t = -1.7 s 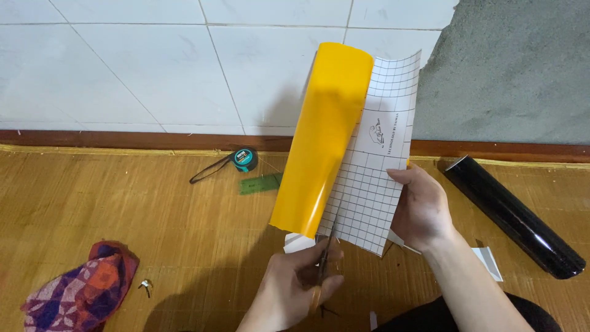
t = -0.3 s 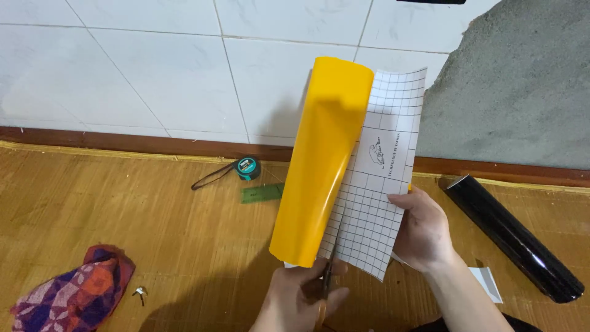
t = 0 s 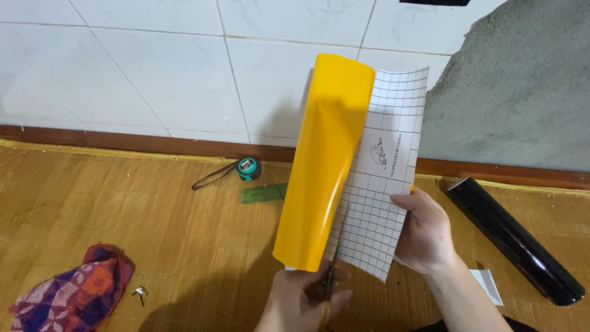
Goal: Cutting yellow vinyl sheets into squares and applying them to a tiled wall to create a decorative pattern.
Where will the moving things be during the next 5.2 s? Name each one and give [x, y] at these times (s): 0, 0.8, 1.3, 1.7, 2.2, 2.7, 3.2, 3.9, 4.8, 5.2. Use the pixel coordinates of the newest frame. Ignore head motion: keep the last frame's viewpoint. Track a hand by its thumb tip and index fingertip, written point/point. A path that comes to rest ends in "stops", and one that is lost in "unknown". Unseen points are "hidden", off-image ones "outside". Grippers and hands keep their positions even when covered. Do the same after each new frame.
gold-handled scissors: [330, 279] [326, 275] [313, 296] [283, 241] [244, 237] [258, 242] [329, 280] [303, 261] [306, 290] [323, 278]
yellow vinyl roll: [339, 166] [334, 169] [363, 157] [299, 188] [296, 234] [350, 202] [451, 158] [397, 212] [448, 189] [431, 190]
left hand: [345, 300]/[340, 276] [342, 291]/[336, 276] [310, 318]/[314, 301] [302, 244]/[299, 215] [275, 258]/[267, 207] [285, 253]/[270, 211] [328, 309]/[323, 279] [317, 303]/[310, 255] [304, 293]/[312, 281] [317, 293]/[315, 272]
right hand: [402, 201]/[385, 191] [396, 203]/[379, 197] [417, 191]/[397, 182] [327, 224]/[313, 196] [330, 235]/[312, 214] [345, 220]/[350, 195] [425, 199]/[437, 160] [411, 249]/[392, 196] [471, 218]/[464, 168] [453, 229]/[452, 182]

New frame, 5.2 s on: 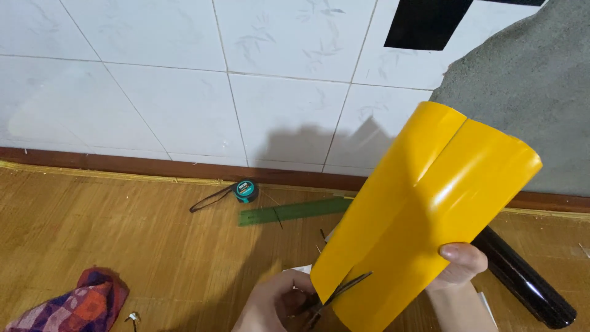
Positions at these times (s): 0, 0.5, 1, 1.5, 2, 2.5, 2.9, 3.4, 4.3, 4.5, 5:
gold-handled scissors: [323, 304] [313, 299] [281, 299] [275, 301] [265, 298] [257, 300] [253, 302] [242, 300] [241, 298] [241, 299] [224, 306]
yellow vinyl roll: [424, 217] [422, 208] [402, 230] [381, 260] [350, 258] [343, 259] [339, 260] [325, 261] [316, 265] [315, 263] [336, 244]
left hand: [317, 321]/[315, 299] [313, 323]/[312, 288] [274, 324]/[262, 291] [267, 327]/[256, 293] [255, 331]/[251, 292] outside/[244, 299] [244, 331]/[240, 300] [218, 325]/[221, 311] outside/[220, 305] outside/[217, 307] outside/[205, 313]
right hand: [447, 255]/[443, 210] [455, 281]/[444, 226] [540, 243]/[524, 157] [453, 253]/[441, 186] [400, 266]/[386, 227] [390, 268]/[376, 229] [387, 267]/[373, 226] [370, 266]/[358, 226] [359, 268]/[348, 229] [360, 267]/[347, 228] [381, 257]/[371, 215]

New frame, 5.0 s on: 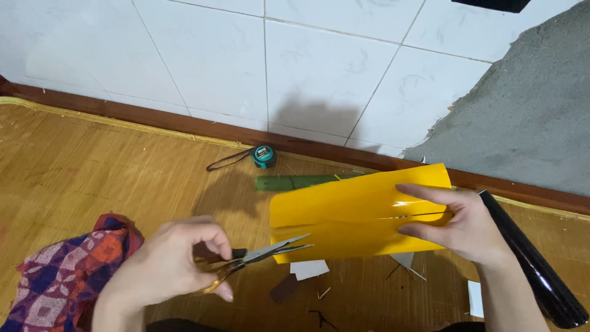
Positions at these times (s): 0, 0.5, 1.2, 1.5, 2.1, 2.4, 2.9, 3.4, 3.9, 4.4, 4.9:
gold-handled scissors: [242, 262] [258, 256] [256, 255] [251, 258] [251, 258] [250, 255] [251, 256] [253, 253] [250, 256] [257, 256] [258, 254]
yellow vinyl roll: [360, 217] [336, 230] [324, 231] [321, 231] [319, 237] [313, 237] [315, 233] [313, 233] [308, 234] [302, 237] [300, 236]
left hand: [225, 290]/[223, 266] [250, 291]/[241, 257] [246, 291]/[238, 257] [242, 287]/[245, 261] [239, 289]/[245, 260] [239, 288]/[242, 254] [220, 277]/[245, 247] [230, 276]/[245, 244] [226, 272]/[240, 253] [238, 275]/[244, 252] [237, 271]/[250, 250]
right hand: [406, 235]/[401, 191] [388, 239]/[382, 195] [374, 244]/[367, 199] [368, 243]/[362, 200] [358, 245]/[351, 198] [356, 245]/[350, 198] [355, 245]/[348, 198] [355, 244]/[349, 198] [354, 244]/[348, 196] [348, 248]/[341, 199] [344, 248]/[337, 199]

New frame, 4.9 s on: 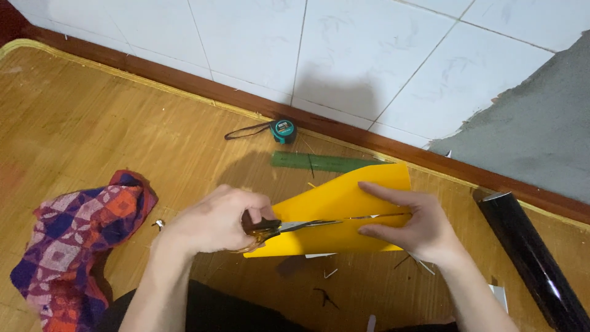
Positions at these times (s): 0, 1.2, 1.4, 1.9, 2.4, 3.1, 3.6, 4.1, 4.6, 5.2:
gold-handled scissors: [275, 230] [245, 204] [224, 159] [278, 187] [293, 191] [291, 190] [344, 222] [343, 222] [312, 205] [290, 214]
yellow vinyl roll: [337, 216] [340, 215] [336, 227] [367, 280] stops
yellow vinyl strip with grid backing: hidden [342, 175] [336, 184] [362, 185] [371, 186] [352, 202] [412, 181] [413, 184] [400, 190] [358, 227]
left hand: [253, 244]/[266, 224] [242, 233]/[250, 201] [245, 193]/[243, 154] [297, 213]/[294, 186] [323, 219]/[310, 189] [322, 209]/[309, 189] [360, 253]/[347, 221] [358, 245]/[349, 211] [347, 235]/[338, 200] [324, 217]/[314, 198]
right hand: [364, 235]/[362, 185] [378, 222]/[380, 168] [383, 222]/[384, 175] [420, 183]/[431, 152] [351, 224]/[349, 214] [376, 214]/[361, 188] [383, 193]/[415, 160] [379, 198]/[411, 165] [372, 207]/[449, 150] [352, 222]/[357, 224]

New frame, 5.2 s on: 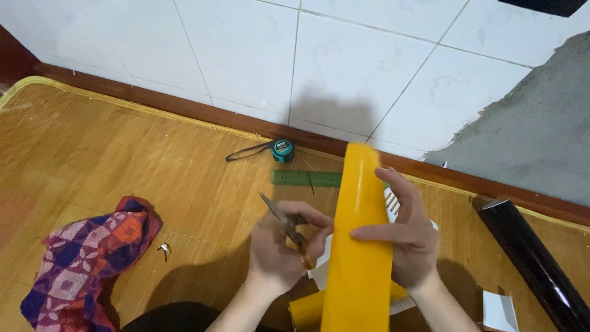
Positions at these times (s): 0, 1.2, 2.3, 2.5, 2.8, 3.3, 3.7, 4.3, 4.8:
gold-handled scissors: [293, 234] [336, 237] [331, 236] [331, 236] [332, 235] [332, 235] [304, 216] [271, 200] [283, 210]
yellow vinyl strip with grid backing: [360, 244] [412, 194] [405, 196] [403, 196] [405, 196] [401, 198] [362, 218] [360, 238] [350, 235]
left hand: [326, 236]/[316, 218] [339, 264]/[331, 217] [320, 261]/[325, 205] [318, 260]/[325, 207] [317, 260]/[326, 210] [329, 261]/[324, 206] [332, 241]/[324, 214] [307, 224]/[301, 201] [309, 229]/[304, 207]
right hand: [353, 239]/[358, 241] [382, 226]/[386, 206] [383, 225]/[385, 203] [380, 226]/[382, 207] [378, 224]/[381, 202] [375, 224]/[378, 205] [354, 238]/[354, 213] [355, 256]/[346, 209] [356, 228]/[345, 209]

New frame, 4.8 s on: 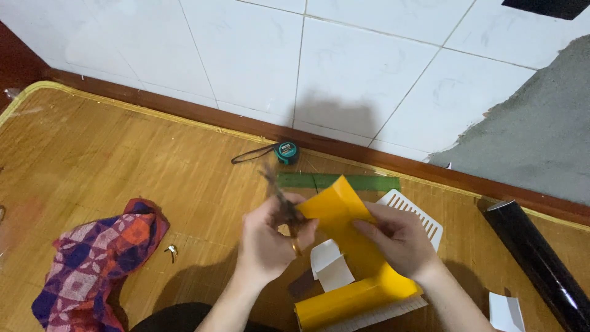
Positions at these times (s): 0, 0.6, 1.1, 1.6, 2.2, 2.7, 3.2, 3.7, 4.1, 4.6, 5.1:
gold-handled scissors: [288, 210] [281, 200] [287, 199] [306, 250] stops
yellow vinyl strip with grid backing: [355, 235] [362, 216] [364, 274] [385, 246] [376, 247] [376, 246] [370, 249] [366, 251] [363, 253] stops
left hand: [313, 229]/[309, 207] [316, 234]/[306, 213] [312, 223]/[311, 202] [295, 280]/[300, 255] [307, 274]/[313, 252] [307, 269]/[302, 265] [301, 270]/[306, 248] [297, 268]/[312, 243] [300, 266]/[315, 244] [302, 265]/[314, 244] [302, 265]/[310, 245]
right hand: [361, 229]/[350, 209] [343, 267]/[343, 237] [356, 284]/[331, 231] [371, 249]/[371, 188] [363, 251]/[361, 189] [362, 251]/[359, 189] [356, 255]/[351, 192] [358, 242]/[356, 189] [353, 244]/[352, 192] [348, 246]/[347, 194] [348, 245]/[344, 194]

